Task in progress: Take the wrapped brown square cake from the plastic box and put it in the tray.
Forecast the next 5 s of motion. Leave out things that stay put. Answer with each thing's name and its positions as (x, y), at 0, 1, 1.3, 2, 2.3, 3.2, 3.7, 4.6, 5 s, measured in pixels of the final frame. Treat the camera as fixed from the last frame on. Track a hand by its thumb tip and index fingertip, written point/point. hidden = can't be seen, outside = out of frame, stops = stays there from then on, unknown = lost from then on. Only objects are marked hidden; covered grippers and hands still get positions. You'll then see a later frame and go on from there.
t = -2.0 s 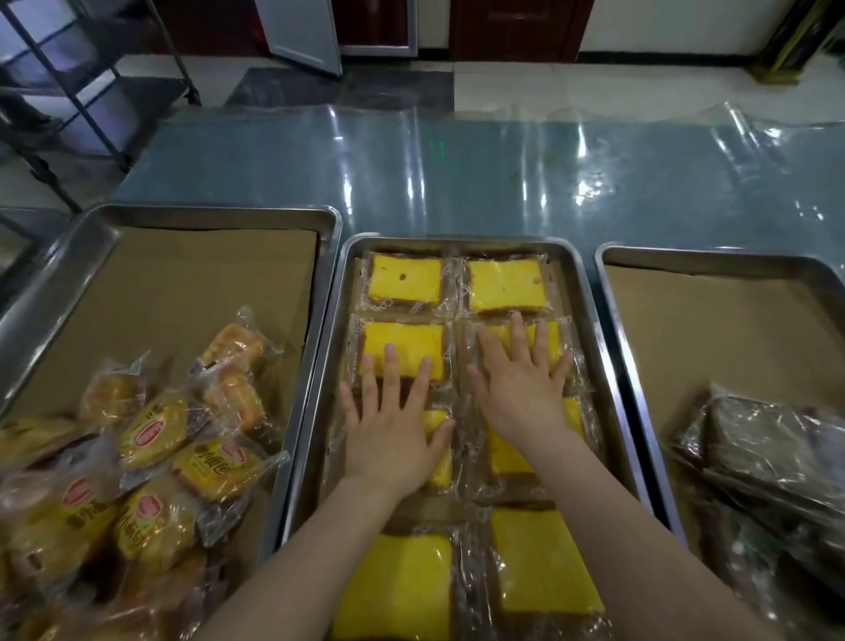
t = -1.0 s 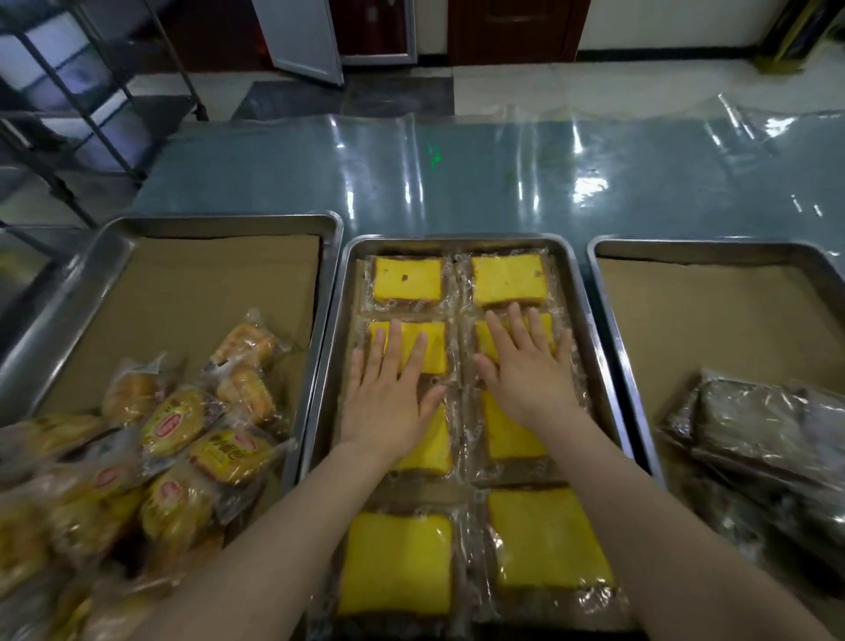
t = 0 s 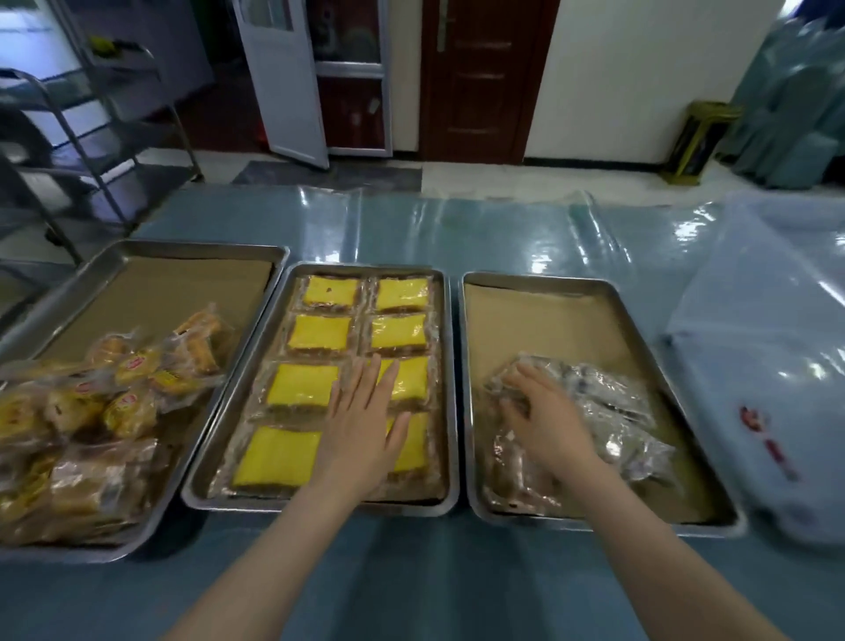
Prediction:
wrapped brown square cake: hidden (546, 358) (519, 321) (509, 305) stops
wrapped brown square cake: hidden (612, 350) (587, 312) (579, 315) (579, 304) stops
wrapped brown square cake: hidden hidden (531, 381) (531, 381) (531, 381) (535, 383) (539, 377) (510, 359) (504, 352)
wrapped brown square cake: (621, 443) (621, 443) (621, 443) (621, 443) (621, 443) (621, 443) (600, 440) (596, 369) (587, 358)
left hand: (404, 405)/(390, 353) (515, 373)/(537, 359) (506, 337)/(519, 324) (538, 326)/(535, 307) (542, 309)/(522, 286) (521, 358)/(528, 336) (530, 391)/(530, 363) (504, 367)/(524, 326) (551, 354)/(534, 326)
right hand: (503, 399)/(500, 376) (629, 353)/(613, 340) (601, 318)/(588, 303) (550, 317)/(551, 299) (553, 298)/(563, 282) (572, 342)/(573, 343) (577, 390)/(585, 399) (572, 354)/(584, 329) (557, 347)/(569, 322)

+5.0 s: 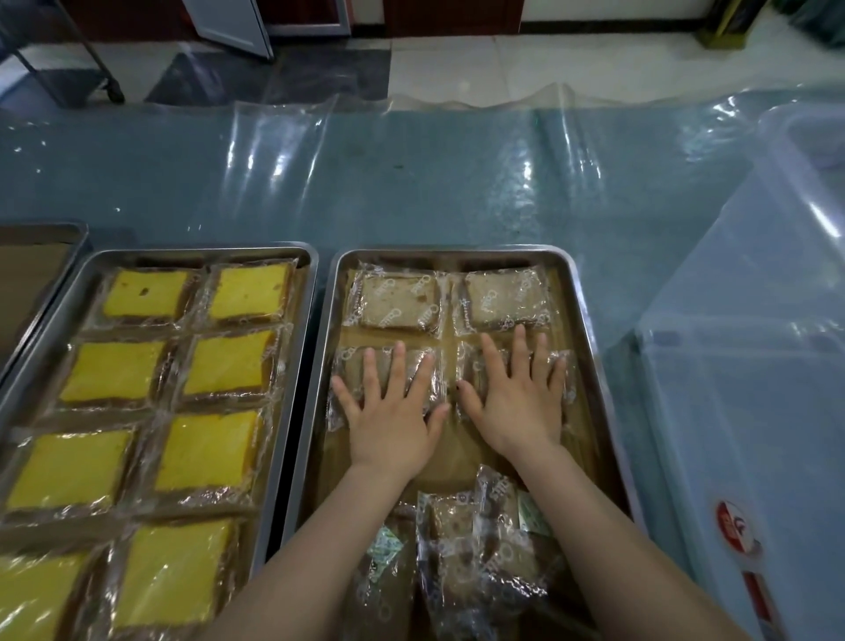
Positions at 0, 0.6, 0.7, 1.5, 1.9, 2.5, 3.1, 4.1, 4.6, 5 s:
wrapped brown square cake: (452, 545) (452, 545) (455, 554) (388, 436) (407, 474) (409, 457) (401, 444) (395, 462) stops
wrapped brown square cake: (515, 529) (525, 533) (525, 541) (538, 443) (537, 470) (534, 454) (525, 445) (534, 469) stops
wrapped brown square cake: hidden hidden hidden (477, 582) (477, 582) (477, 582) (477, 582) (463, 591) (515, 596) (519, 631)
left hand: (445, 395)/(426, 347) (422, 497)/(423, 506) (448, 527)/(438, 531) (327, 410)/(343, 413) (329, 490)/(357, 514) (466, 465)/(416, 378) (444, 451)/(405, 372) (382, 618)/(345, 534) outside/(358, 566) outside/(431, 599)
right hand: (461, 377)/(488, 329) (523, 499)/(521, 465) (525, 544)/(524, 480) (554, 459)/(542, 429) (530, 515)/(516, 496) (494, 461)/(518, 399) (485, 417)/(512, 355) (444, 636)/(482, 510) (502, 603)/(521, 552) outside/(528, 587)

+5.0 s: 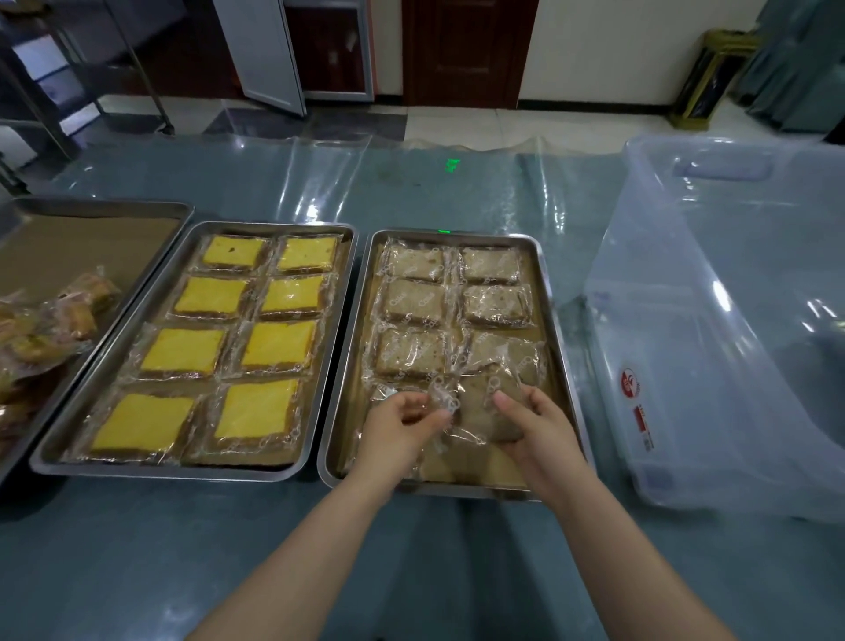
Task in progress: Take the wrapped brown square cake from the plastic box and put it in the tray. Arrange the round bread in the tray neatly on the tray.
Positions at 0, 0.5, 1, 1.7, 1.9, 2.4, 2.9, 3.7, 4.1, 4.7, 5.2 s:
wrapped brown square cake: (486, 408) (504, 405) (499, 415) (499, 435) (492, 438) (503, 442) (508, 442) (508, 442) (508, 442) (508, 442) hidden
left hand: (447, 407)/(434, 398) (435, 396)/(437, 404) (463, 397)/(454, 408) (457, 411)/(452, 387) (402, 403)/(399, 378) (403, 416)/(353, 352) (422, 441)/(433, 406) (453, 411)/(435, 364) (358, 403)/(329, 345) outside outside
right hand: (492, 400)/(493, 390) (523, 394)/(526, 384) (522, 405)/(527, 393) (469, 437)/(470, 388) (465, 440)/(460, 391) (475, 436)/(466, 394) (484, 388)/(479, 354) (468, 387)/(480, 348) (382, 388)/(390, 341) (2, 431)/outside outside

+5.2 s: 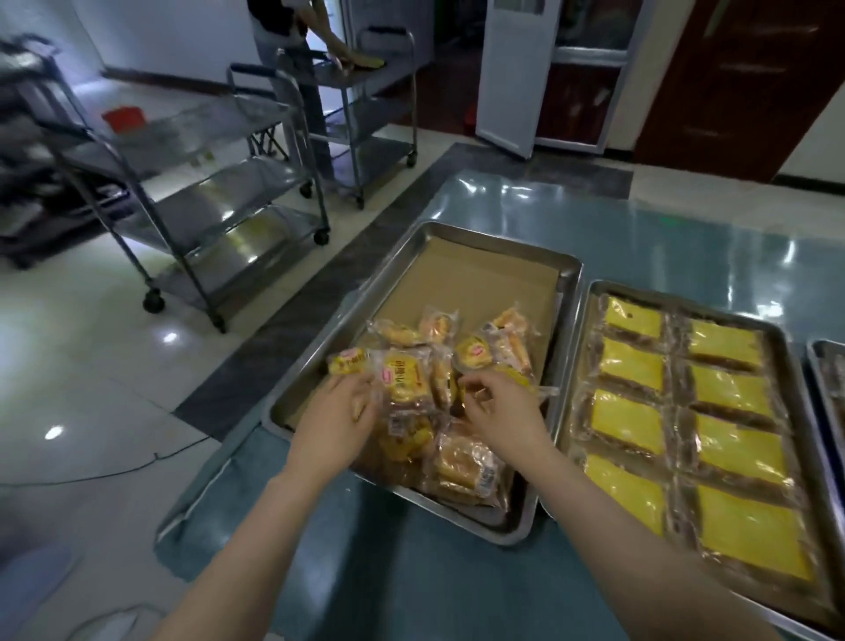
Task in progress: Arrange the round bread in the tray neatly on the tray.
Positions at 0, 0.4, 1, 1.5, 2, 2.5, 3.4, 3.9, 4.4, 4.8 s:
round bread in yellow wrapper: hidden (401, 357) (411, 284) (438, 247) stops
round bread in yellow wrapper: (438, 326) (438, 326) (438, 326) (438, 326) (438, 326) (438, 326) (439, 259) (432, 276) (452, 274) (474, 283)
left hand: (378, 397)/(375, 374) (399, 375)/(393, 342) (391, 286)/(391, 285) (415, 246)/(417, 245) (432, 272)/(437, 246) (427, 261)/(434, 239) (443, 265)/(449, 263) (417, 267)/(427, 278) (430, 289)/(431, 280) (413, 305)/(424, 297)
right hand: (463, 396)/(455, 381) (407, 368)/(414, 333) (424, 291)/(436, 288) (459, 258)/(464, 259) (462, 251)/(469, 251) (450, 268)/(453, 263) (440, 269)/(441, 258) (451, 276)/(450, 279) (457, 273)/(472, 273) (470, 283)/(488, 268)

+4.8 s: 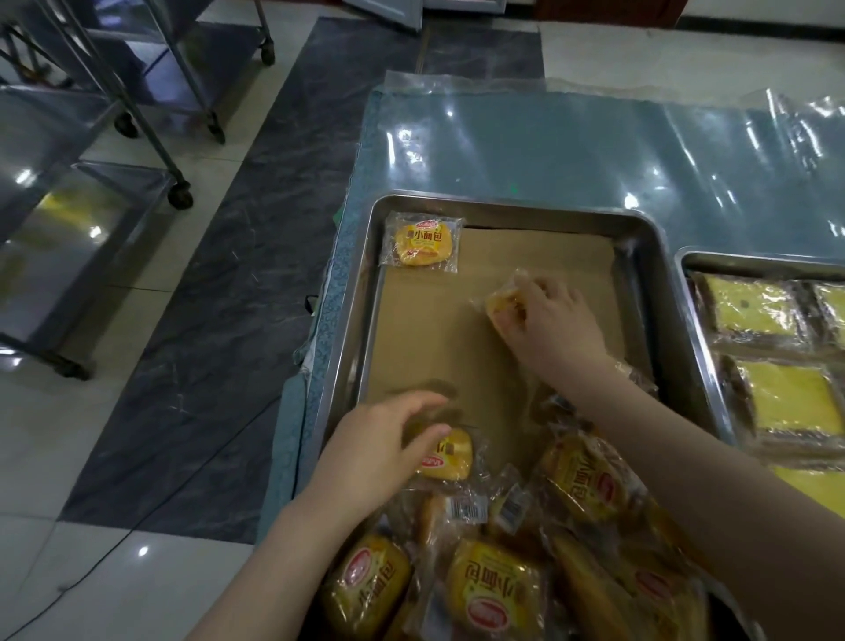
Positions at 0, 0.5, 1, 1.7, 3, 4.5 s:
round bread in yellow wrapper: (510, 309) (501, 262) (499, 252) stops
round bread in yellow wrapper: (441, 453) (431, 388) (421, 343) (447, 368) (497, 338) (589, 264)
round bread in yellow wrapper: (614, 348) (614, 348) (614, 348) (614, 348) (614, 348) (637, 385)
left hand: (451, 425)/(456, 390) (476, 386)/(473, 343) (420, 356)/(419, 298) (474, 392)/(464, 326) (475, 391)/(422, 324) (464, 387)/(436, 335)
right hand: (502, 311)/(521, 272) (482, 285)/(483, 235) (488, 290)/(497, 275) (462, 349)/(466, 324) (535, 327)/(540, 282) (616, 377)/(602, 340)

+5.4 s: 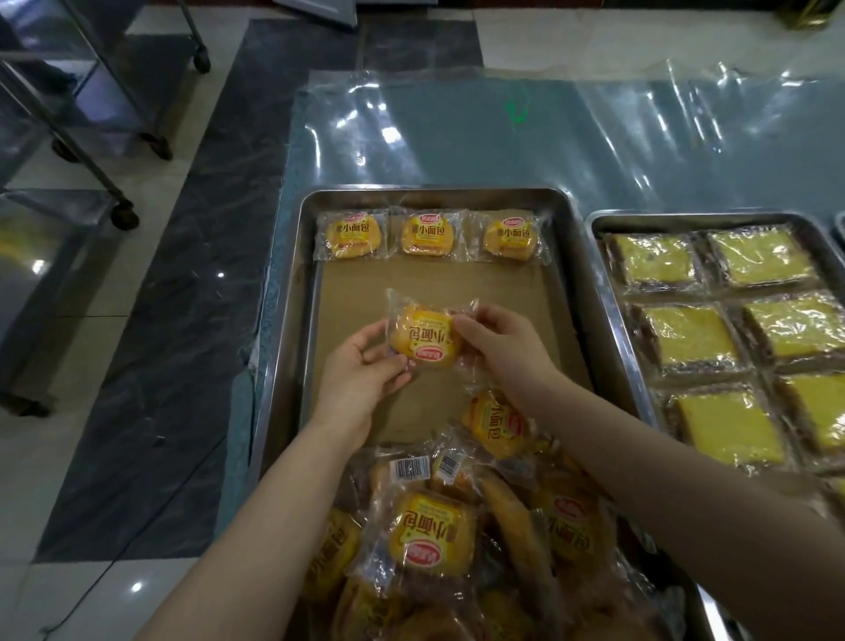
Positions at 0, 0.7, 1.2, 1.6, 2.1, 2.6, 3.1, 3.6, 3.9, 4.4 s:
round bread in yellow wrapper: (426, 336) (363, 315) (380, 304) (331, 282) (337, 284) stops
round bread in yellow wrapper: (400, 477) (400, 477) (400, 477) (400, 477) (400, 477) (400, 477) (385, 456) (394, 370) (407, 361) (412, 345)
left hand: (405, 358)/(392, 319) (328, 342)/(320, 347) (328, 373)/(283, 314) (327, 384)/(305, 323) (332, 388)/(309, 328) (333, 386)/(310, 329) (326, 384)/(309, 325) (329, 393)/(335, 342) (346, 409)/(369, 366) (355, 415)/(375, 362)
right hand: (455, 321)/(454, 317) (380, 317)/(389, 307) (370, 319)/(406, 277) (368, 298)/(324, 250) (375, 301)/(329, 255) (368, 309)/(357, 264) (390, 427)/(401, 420) (391, 378)/(383, 365) (414, 369)/(411, 329) (421, 373)/(394, 366)

